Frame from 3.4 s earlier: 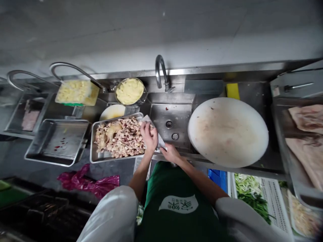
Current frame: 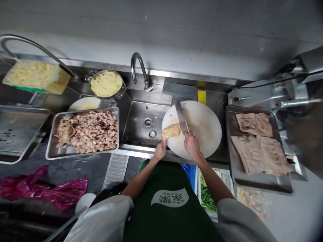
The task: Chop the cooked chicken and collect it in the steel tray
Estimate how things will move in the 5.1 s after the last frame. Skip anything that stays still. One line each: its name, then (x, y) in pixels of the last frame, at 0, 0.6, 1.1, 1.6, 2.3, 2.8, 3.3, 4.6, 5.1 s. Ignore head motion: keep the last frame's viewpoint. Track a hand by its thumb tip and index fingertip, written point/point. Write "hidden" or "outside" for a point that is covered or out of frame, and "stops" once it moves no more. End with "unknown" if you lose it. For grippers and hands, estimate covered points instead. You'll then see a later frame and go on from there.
steel cleaver: (182, 118) (179, 118) (206, 88) (183, 119) (171, 125) (179, 112) (171, 120) (167, 121) (167, 122)
right hand: (187, 134)/(187, 135) (182, 134)/(183, 134) (186, 129)/(189, 129) (185, 134)/(187, 134) (176, 137)/(177, 139) (181, 132)/(184, 129) (175, 138)/(176, 138) (172, 137)/(174, 137) (172, 136)/(173, 137)

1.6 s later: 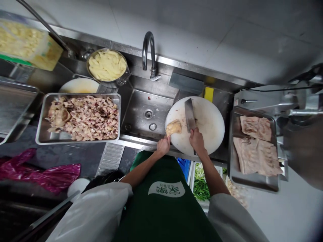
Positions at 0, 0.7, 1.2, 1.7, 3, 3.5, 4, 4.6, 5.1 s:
steel cleaver: (190, 116) (177, 120) (189, 108) (178, 116) (174, 116) (173, 117) (176, 113) (181, 113) (182, 116)
right hand: (191, 131)/(192, 131) (182, 133)/(182, 135) (188, 129)/(191, 126) (181, 134)/(181, 134) (179, 133)/(180, 133) (177, 132)/(177, 132) (179, 129)/(180, 129) (181, 131)/(183, 130) (180, 135)/(181, 134)

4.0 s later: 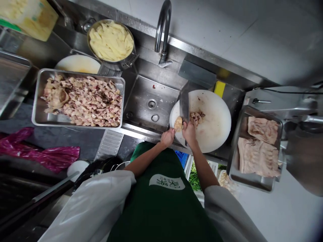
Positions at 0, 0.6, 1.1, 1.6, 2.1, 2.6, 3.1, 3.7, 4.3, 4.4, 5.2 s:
steel cleaver: (184, 108) (190, 107) (191, 111) (209, 96) (182, 113) (184, 112) (181, 114) (195, 118) (184, 114) (185, 113) (197, 115)
left hand: (174, 131)/(173, 133) (173, 130)/(173, 133) (174, 130)/(173, 132) (173, 130)/(173, 132) (175, 132)/(175, 134) (174, 130)/(175, 134) (173, 131)/(175, 134) (181, 128)/(180, 127) (180, 130)/(178, 128) (179, 129)/(177, 128) (181, 127)/(180, 126)
right hand: (185, 124)/(186, 124) (188, 127)/(189, 126) (186, 130)/(187, 129) (186, 129)/(188, 128) (183, 129)/(183, 130) (183, 130)/(183, 130) (185, 130)/(185, 131) (196, 133)/(196, 134) (187, 129)/(185, 130) (187, 129)/(186, 129) (195, 129)/(195, 130)

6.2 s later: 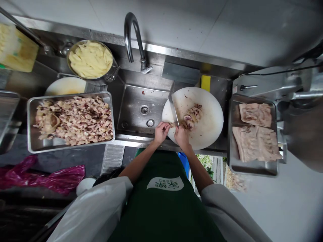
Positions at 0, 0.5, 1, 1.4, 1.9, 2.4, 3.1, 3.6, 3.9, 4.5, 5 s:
steel cleaver: (174, 111) (183, 105) (178, 112) (221, 116) (191, 137) (187, 127) (183, 113) (193, 115) (183, 116) (180, 112) (168, 127)
chicken slice: hidden hidden hidden (190, 123) (178, 108) (175, 123) (174, 124) (178, 126) (177, 126) (176, 126) hidden
left hand: (170, 126)/(170, 127) (171, 125)/(171, 126) (171, 127)/(172, 128) (190, 127)/(191, 123) (180, 110)/(175, 105) (174, 121)/(171, 117) (172, 125)/(175, 123) (178, 129)/(177, 125) (177, 129)/(177, 128) (176, 129)/(176, 129) (189, 120)/(187, 117)
right hand: (177, 128)/(177, 128) (185, 122)/(184, 121) (179, 127)/(178, 127) (211, 132)/(208, 133) (196, 155)/(194, 154) (190, 142)/(190, 142) (185, 129)/(185, 129) (192, 134)/(191, 133) (185, 132)/(184, 132) (182, 126)/(181, 127) (176, 142)/(175, 142)

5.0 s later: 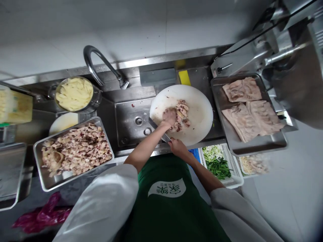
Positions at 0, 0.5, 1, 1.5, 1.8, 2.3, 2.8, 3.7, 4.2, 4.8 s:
steel cleaver: (158, 130) (177, 121) (169, 107) (176, 115) (179, 118) (165, 116) (160, 134) (171, 114) (166, 117) (170, 113)
chicken slice: hidden (169, 121) (164, 126) (164, 126) (166, 128) (162, 128) hidden hidden hidden hidden
left hand: (177, 117)/(174, 114) (174, 123)/(171, 121) (155, 126)/(156, 126) (161, 128)/(169, 125) (167, 129)/(167, 125) (166, 131)/(166, 130) unknown
right hand: (169, 143)/(170, 142) (182, 135)/(182, 135) (172, 130)/(173, 130) (181, 132)/(182, 131) (183, 133)/(183, 134) (171, 129)/(171, 130) (170, 144)/(170, 145) (179, 131)/(180, 130) (174, 130)/(175, 130) (176, 131)/(176, 131)

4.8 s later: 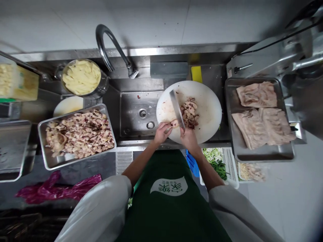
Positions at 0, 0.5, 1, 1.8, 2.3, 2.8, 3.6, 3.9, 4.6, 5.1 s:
steel cleaver: (177, 110) (170, 115) (168, 130) (183, 120) (173, 104) (182, 112) (177, 105) (172, 111) (167, 130) (168, 130)
chicken slice: hidden hidden hidden (176, 119) (169, 123) (169, 123) (171, 125) (168, 126) hidden hidden
left hand: (172, 129)/(172, 127) (172, 130)/(173, 128) (193, 106)/(195, 107) (174, 119)/(178, 118) (162, 130)/(163, 128) (167, 129)/(173, 124) (167, 128)/(167, 127) (165, 127)/(167, 127) (187, 101)/(187, 103) (191, 107)/(193, 105)
right hand: (181, 129)/(181, 130) (174, 130)/(175, 132) (176, 141)/(175, 143) (188, 135)/(188, 138) (175, 129)/(175, 130) (184, 129)/(185, 132) (177, 126)/(177, 129) (175, 127)/(176, 130) (174, 141)/(175, 144) (176, 139)/(176, 141)

